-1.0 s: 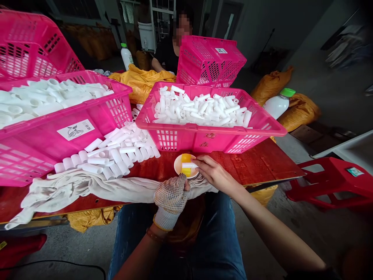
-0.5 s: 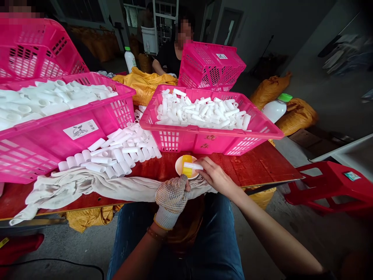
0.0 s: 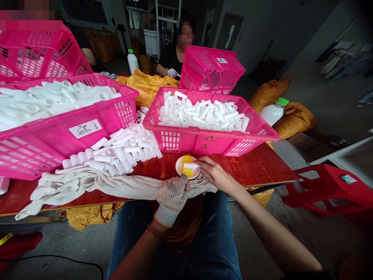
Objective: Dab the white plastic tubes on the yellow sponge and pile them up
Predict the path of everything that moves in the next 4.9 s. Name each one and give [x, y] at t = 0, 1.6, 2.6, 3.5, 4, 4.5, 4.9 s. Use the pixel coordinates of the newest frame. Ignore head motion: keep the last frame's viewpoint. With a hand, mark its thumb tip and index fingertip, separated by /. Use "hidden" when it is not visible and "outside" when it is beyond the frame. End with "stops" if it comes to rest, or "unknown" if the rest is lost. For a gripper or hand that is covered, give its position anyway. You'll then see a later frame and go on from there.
white plastic tube: [192, 166] [197, 191] [198, 194] [203, 195] [205, 196] [196, 199] [204, 217]
white plastic tube: hidden hidden hidden hidden hidden [151, 205] [180, 222]
left hand: [184, 180]/[184, 181] [142, 203]/[156, 182] [158, 223]/[180, 197] unknown
right hand: [198, 171]/[191, 163] [215, 194]/[212, 190] [217, 199]/[214, 194] [214, 202]/[209, 197] [214, 207]/[209, 197] [199, 210]/[194, 195] [211, 229]/[199, 210]

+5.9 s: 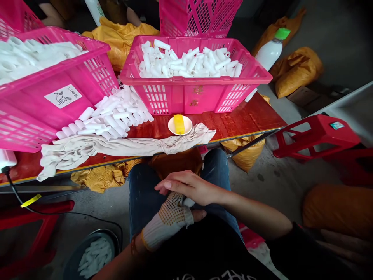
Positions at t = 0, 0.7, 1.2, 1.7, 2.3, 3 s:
white plastic tube: hidden hidden hidden hidden [195, 121] [181, 124]
right hand: [166, 181]/[156, 189] [191, 167]/[190, 161] [179, 52]/[185, 63] [179, 62]/[179, 50] [197, 118]/[195, 119] [186, 128]/[180, 122]

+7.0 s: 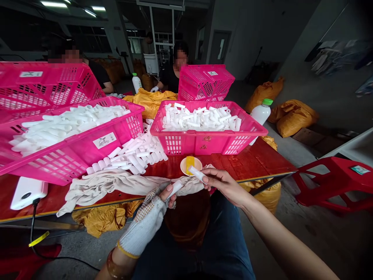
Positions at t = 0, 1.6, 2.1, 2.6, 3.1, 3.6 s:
white plastic tube: hidden hidden [194, 106] [197, 160] [194, 163] [195, 164]
right hand: [202, 179]/[197, 177] [206, 119]/[204, 119] [193, 110]/[194, 112] [201, 163]/[195, 157] [199, 167]/[193, 160] [200, 167]/[194, 161]

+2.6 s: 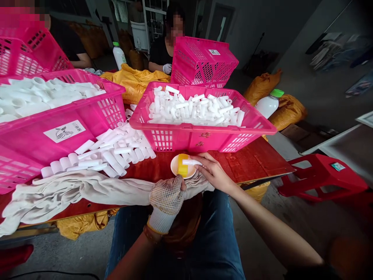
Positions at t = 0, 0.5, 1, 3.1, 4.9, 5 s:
white plastic tube: [192, 162] [187, 165] [189, 166] [193, 199] hidden hidden
left hand: [181, 180]/[179, 182] [179, 183]/[180, 182] [179, 183]/[181, 184] [130, 192]/[128, 189] [185, 220]/[183, 216] [185, 222]/[186, 219]
right hand: [196, 165]/[189, 158] [194, 170]/[187, 161] [194, 171]/[187, 163] [202, 214]/[191, 200] [210, 111]/[215, 106] [214, 108]/[219, 103]

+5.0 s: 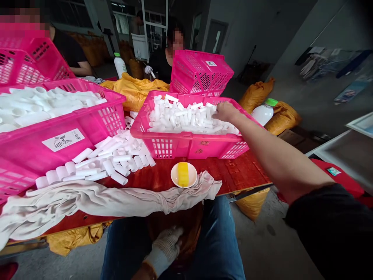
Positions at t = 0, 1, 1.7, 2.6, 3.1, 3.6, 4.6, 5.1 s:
white plastic tube: hidden [190, 172] [190, 174] [188, 174] [195, 179] [194, 205] hidden hidden
left hand: [186, 232]/[186, 229] [182, 189]/[180, 188] [182, 191]/[181, 191] [181, 192]/[181, 193] [157, 178]/[159, 167] [152, 212]/[155, 210] unknown
right hand: [213, 115]/[217, 110] [195, 177]/[188, 171] [195, 178]/[188, 170] [194, 180]/[187, 171] [201, 184]/[194, 181] [201, 217]/[191, 204] outside [215, 131]/[210, 130]

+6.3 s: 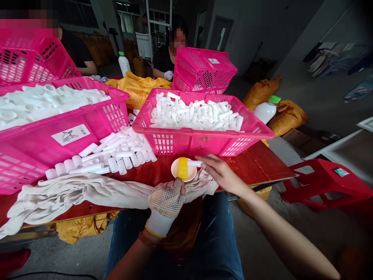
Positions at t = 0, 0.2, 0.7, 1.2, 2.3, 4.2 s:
white plastic tube: [196, 163] [191, 166] [188, 172] [189, 173] [189, 177] hidden
right hand: [205, 163]/[195, 155] [195, 170]/[188, 163] [194, 176]/[187, 168] [193, 177]/[187, 170] [194, 183]/[187, 175] outside

